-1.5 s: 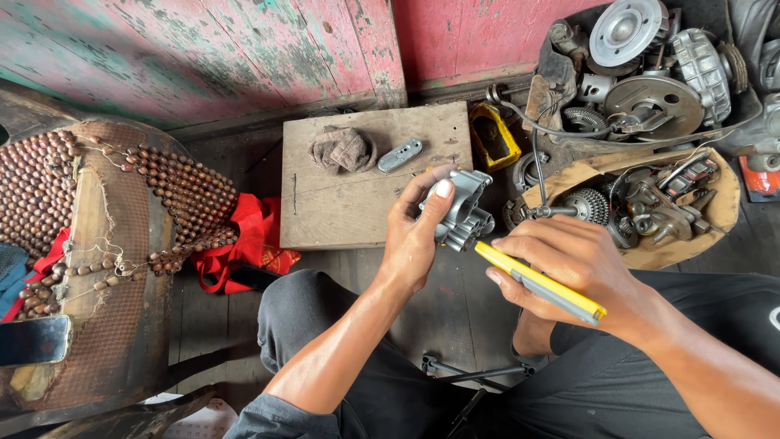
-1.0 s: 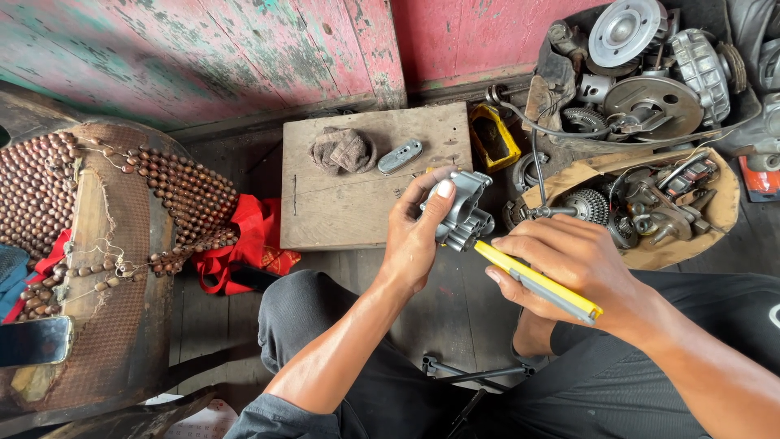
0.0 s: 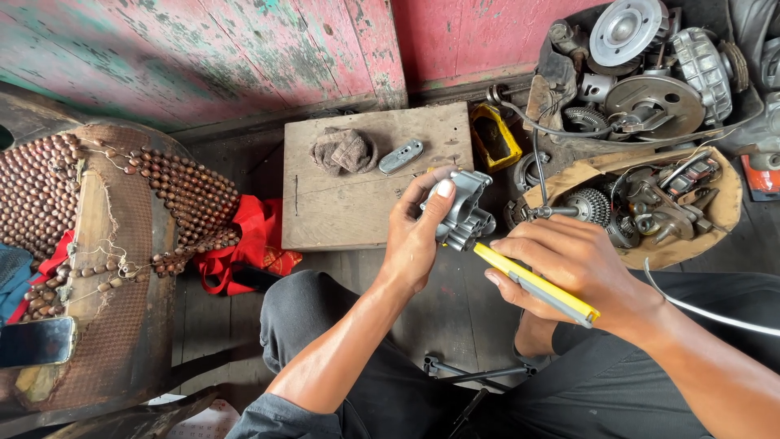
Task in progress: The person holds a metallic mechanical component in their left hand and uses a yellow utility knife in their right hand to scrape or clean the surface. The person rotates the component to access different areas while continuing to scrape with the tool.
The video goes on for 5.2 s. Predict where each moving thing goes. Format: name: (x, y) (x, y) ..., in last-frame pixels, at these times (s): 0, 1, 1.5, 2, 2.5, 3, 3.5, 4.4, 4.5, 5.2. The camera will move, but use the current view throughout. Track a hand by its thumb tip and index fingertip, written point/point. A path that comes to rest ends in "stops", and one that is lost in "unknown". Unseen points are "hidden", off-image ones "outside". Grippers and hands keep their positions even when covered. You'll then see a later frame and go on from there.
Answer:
grey metal carburetor body: (461, 210) (462, 211) (462, 211) (463, 211) (464, 211) (465, 210) (465, 211) (498, 201) (502, 207) (441, 221)
yellow and grey utility knife: (536, 284) (537, 283) (536, 282) (538, 279) (536, 278) (538, 278) (539, 277) hidden hidden (618, 270)
left hand: (448, 184)/(452, 166) (448, 184)/(452, 169) (448, 185)/(452, 169) (450, 184)/(454, 167) (451, 183)/(453, 167) (450, 183)/(455, 167) (450, 184)/(454, 167) (477, 169)/(490, 164) (481, 178)/(493, 166) (414, 193)/(433, 180)

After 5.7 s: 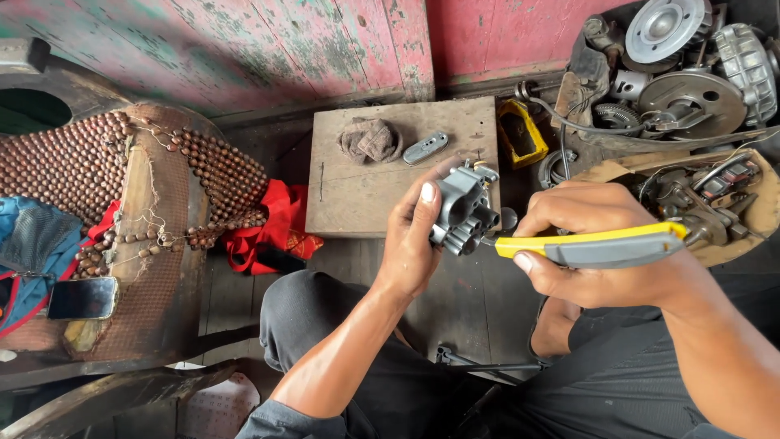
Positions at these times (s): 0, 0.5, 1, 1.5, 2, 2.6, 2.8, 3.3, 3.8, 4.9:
grey metal carburetor body: (464, 210) (463, 202) (482, 191) (485, 192) (478, 193) (484, 193) (485, 195) (487, 195) (483, 195) (475, 194)
yellow and grey utility knife: (587, 246) (528, 281) (522, 276) (516, 275) (517, 274) (524, 274) (521, 276) (520, 281) (520, 278) (614, 242)
left hand: (435, 188)/(462, 164) (437, 176)/(464, 158) (455, 160)/(479, 147) (457, 159)/(486, 154) (448, 162)/(476, 152) (451, 160)/(481, 156) (457, 158)/(484, 154) (457, 159)/(484, 154) (449, 161)/(476, 154) (434, 156)/(480, 160)
right hand: (519, 257)/(525, 252) (509, 266)/(475, 240) (493, 239)/(489, 232) (499, 231)/(500, 235) (494, 235)/(492, 231) (501, 235)/(499, 230) (498, 236)/(498, 233) (497, 236)/(493, 232) (497, 236)/(494, 231) (544, 229)/(561, 209)

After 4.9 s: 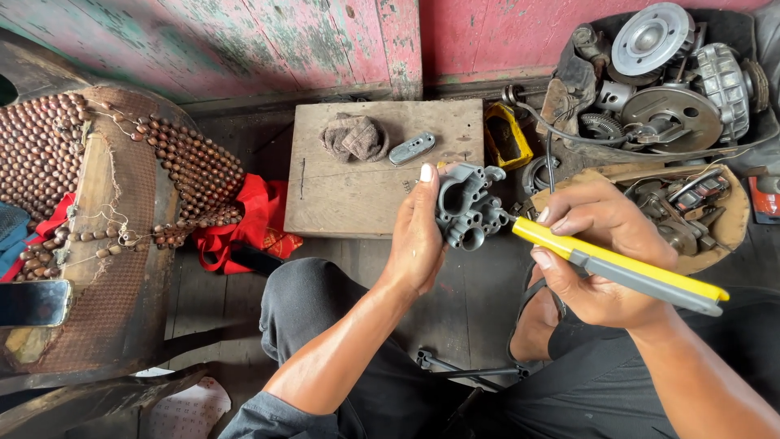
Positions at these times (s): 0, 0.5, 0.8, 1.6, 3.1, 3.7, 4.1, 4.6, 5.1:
grey metal carburetor body: (468, 206) (468, 210) (462, 216) (487, 220) (462, 224) (445, 221) (455, 222) stops
yellow and grey utility knife: (613, 266) (608, 251) (612, 270) (597, 291) hidden (575, 293) (598, 276) (555, 298) (548, 295)
left hand: (426, 166)/(473, 170) (427, 169)/(470, 172) (424, 176)/(468, 180) (452, 178)/(489, 180) (421, 183)/(464, 185) (402, 183)/(447, 181) (418, 182)/(459, 183) stops
right hand: (540, 249)/(560, 229) (543, 248)/(554, 231) (540, 258)/(555, 237) (537, 293)/(546, 265) unknown

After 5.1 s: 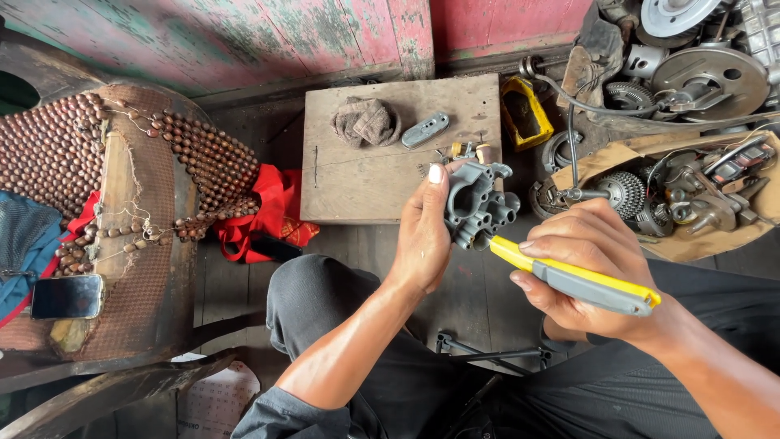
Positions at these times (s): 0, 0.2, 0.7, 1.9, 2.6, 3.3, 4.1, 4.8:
grey metal carburetor body: (478, 204) (478, 204) (476, 210) (471, 216) (471, 216) (468, 216) (469, 216) (476, 218)
yellow and grey utility knife: (573, 279) (573, 275) (566, 293) (557, 327) (560, 326) (556, 320) (561, 326) (561, 331)
right hand: (515, 278)/(528, 248) (513, 276)/(529, 247) (503, 295)/(525, 261) (488, 322)/(530, 291) (491, 318)/(531, 293) (492, 320)/(528, 294) (497, 316)/(531, 296) (505, 311)/(537, 297)

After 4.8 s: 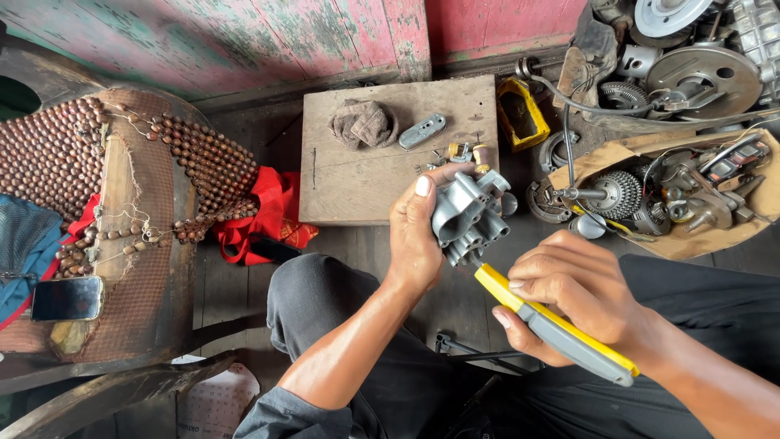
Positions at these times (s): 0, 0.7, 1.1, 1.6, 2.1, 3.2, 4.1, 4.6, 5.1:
right hand: (497, 307)/(528, 293) (494, 301)/(519, 283) stops

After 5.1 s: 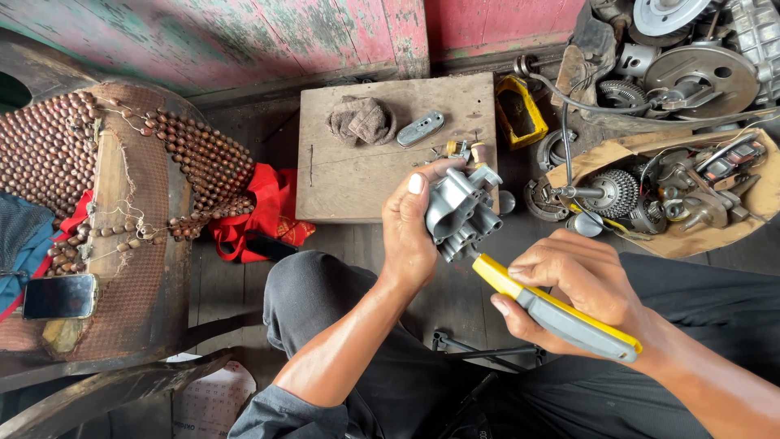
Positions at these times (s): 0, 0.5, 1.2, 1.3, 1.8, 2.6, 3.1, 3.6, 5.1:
grey metal carburetor body: (462, 211) (464, 210) (466, 209) (465, 209) (462, 207) (468, 206) (467, 205) (473, 205) (478, 210)
yellow and grey utility knife: (555, 312) (571, 317) (556, 320) (555, 318) (550, 314) (556, 315) (559, 297) (570, 254) (551, 222)
left hand: (421, 178)/(463, 165) (422, 173)/(468, 166) (424, 170)/(468, 163) (423, 170)/(468, 164) (418, 167)/(464, 161) (427, 168)/(468, 165) (425, 166)/(470, 166) (428, 169)/(466, 165) (437, 178)/(475, 198)
right hand: (493, 300)/(523, 282) (510, 304)/(531, 284) (494, 306)/(520, 284) (494, 304)/(520, 283) (513, 288)/(506, 282) (488, 318)/(519, 277) (512, 285)/(511, 265) (523, 256)/(604, 228) (601, 222)/(617, 198)

